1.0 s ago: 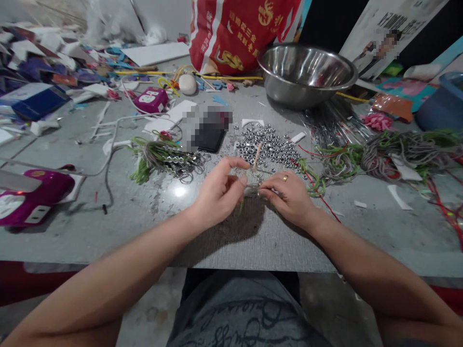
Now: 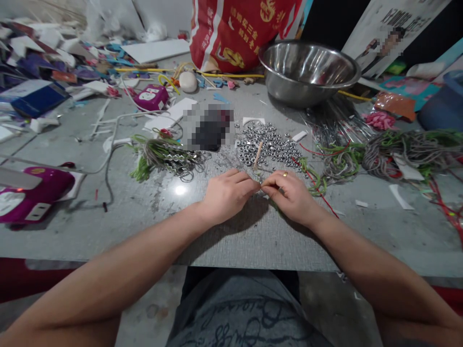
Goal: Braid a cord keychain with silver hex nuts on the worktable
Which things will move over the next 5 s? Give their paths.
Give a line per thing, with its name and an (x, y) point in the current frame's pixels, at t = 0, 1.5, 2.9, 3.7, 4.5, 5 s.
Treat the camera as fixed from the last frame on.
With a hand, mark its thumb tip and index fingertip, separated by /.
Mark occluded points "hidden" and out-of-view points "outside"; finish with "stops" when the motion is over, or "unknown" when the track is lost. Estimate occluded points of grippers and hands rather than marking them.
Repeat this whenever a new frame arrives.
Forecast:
left hand: (254, 186)/(254, 191) (254, 193)/(251, 196) (235, 191)/(238, 189) (231, 193)/(232, 198) (261, 199)/(260, 193) (258, 197)/(259, 195)
right hand: (262, 187)/(263, 194) (262, 196)/(262, 196) (274, 193)/(274, 198) (280, 193)/(281, 197) (278, 198)/(275, 200) (285, 186)/(284, 189)

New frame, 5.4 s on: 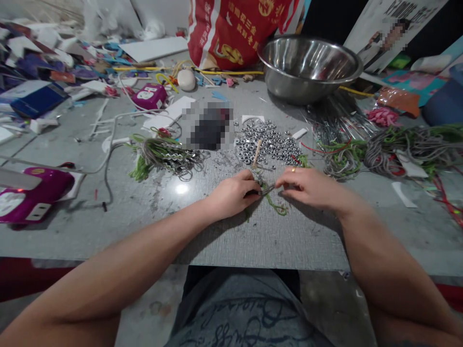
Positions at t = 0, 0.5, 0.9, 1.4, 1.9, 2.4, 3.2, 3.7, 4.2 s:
gray and green cord keychain with silver hex nuts: (265, 191) (264, 189) (261, 188) (261, 188) (261, 188) (264, 190) (262, 191) (263, 192) (257, 186)
left hand: (258, 196)/(260, 193) (257, 196)/(258, 194) (259, 197)/(259, 198) (260, 197)/(261, 196) (257, 193)/(259, 193) (257, 193)/(259, 192) (257, 211)/(267, 208) (253, 217)/(267, 218) (248, 187)/(253, 190)
right hand: (284, 191)/(275, 190) (278, 205)/(279, 211) (264, 183)/(263, 186) (266, 191)/(260, 192) (264, 189)/(264, 193) (262, 200)/(264, 185) (273, 181)/(269, 184) (275, 175)/(269, 178) (249, 212)/(240, 210)

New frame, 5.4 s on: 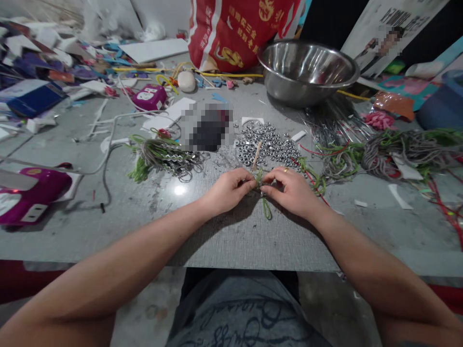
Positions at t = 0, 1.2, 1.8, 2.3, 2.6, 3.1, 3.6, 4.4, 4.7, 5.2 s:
left hand: (253, 184)/(252, 189) (254, 192)/(256, 197) (253, 193)/(256, 198) (255, 196)/(257, 196) (257, 197)/(257, 189) (261, 201)/(257, 175) (259, 208)/(248, 172) (254, 199)/(238, 166) (253, 200)/(248, 167) (260, 206)/(250, 178)
right hand: (259, 189)/(262, 186) (260, 196)/(262, 194) (259, 205)/(260, 203) (260, 210)/(261, 214) (265, 195)/(264, 187) (266, 199)/(263, 178) (264, 200)/(274, 172) (266, 198)/(283, 169) (262, 200)/(270, 167) (259, 198)/(264, 173)

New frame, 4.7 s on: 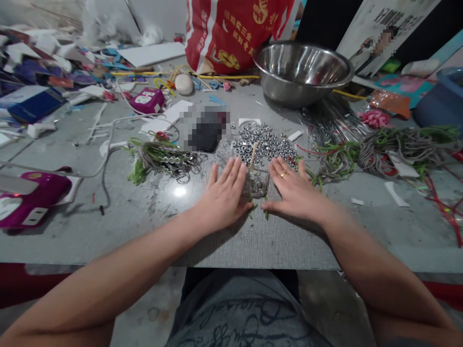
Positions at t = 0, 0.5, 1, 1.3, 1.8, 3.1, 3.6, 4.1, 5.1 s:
left hand: (251, 200)/(245, 167) (258, 206)/(248, 178) (249, 208)/(225, 173) (254, 203)/(246, 170) (258, 200)/(248, 174) (244, 189)/(246, 193) (245, 191)/(244, 194) (235, 197)/(239, 194) (241, 197)/(242, 197)
right hand: (260, 200)/(267, 167) (257, 198)/(261, 173) (264, 198)/(282, 169) (263, 189)/(264, 169) (257, 195)/(260, 174) (261, 186)/(260, 190) (262, 186)/(262, 191) (270, 185)/(267, 190) (262, 196)/(264, 197)

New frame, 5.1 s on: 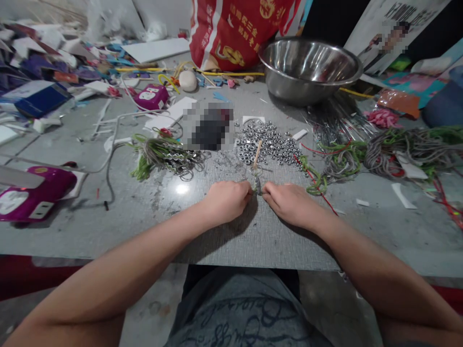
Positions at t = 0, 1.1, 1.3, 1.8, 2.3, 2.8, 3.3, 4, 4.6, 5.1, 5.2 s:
left hand: (244, 195)/(245, 196) (239, 188)/(242, 189) (227, 185)/(237, 183) (222, 170)/(231, 167) (240, 183)/(256, 182) (247, 188)/(255, 188) (244, 193)/(249, 193) (244, 193)/(247, 193) (242, 189)/(247, 189) (245, 193)/(254, 190) (245, 193)/(255, 190)
right hand: (265, 195)/(267, 197) (266, 190)/(273, 196) (270, 189)/(277, 191) (276, 167)/(275, 164) (280, 164)/(271, 157) (280, 167)/(277, 170) (274, 176)/(270, 173) (256, 193)/(258, 195) (264, 190)/(267, 189) (264, 195)/(266, 198) (265, 195)/(267, 198)

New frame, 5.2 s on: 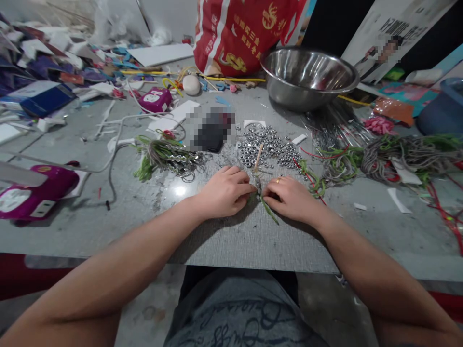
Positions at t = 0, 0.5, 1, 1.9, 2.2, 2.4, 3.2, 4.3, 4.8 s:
left hand: (245, 195)/(255, 192) (235, 171)/(244, 169) (223, 198)/(223, 195) (253, 182)/(249, 187) (252, 180)/(248, 186) (248, 178)/(242, 182) (254, 193)/(257, 195) (256, 190)/(256, 194) (255, 189)/(256, 195)
right hand: (265, 197)/(267, 201) (289, 186)/(288, 187) (287, 180)/(285, 182) (245, 205)/(257, 204) (257, 195)/(261, 202) (259, 194)/(262, 201) (262, 193)/(266, 201) (259, 185)/(266, 199) (264, 180)/(267, 204)

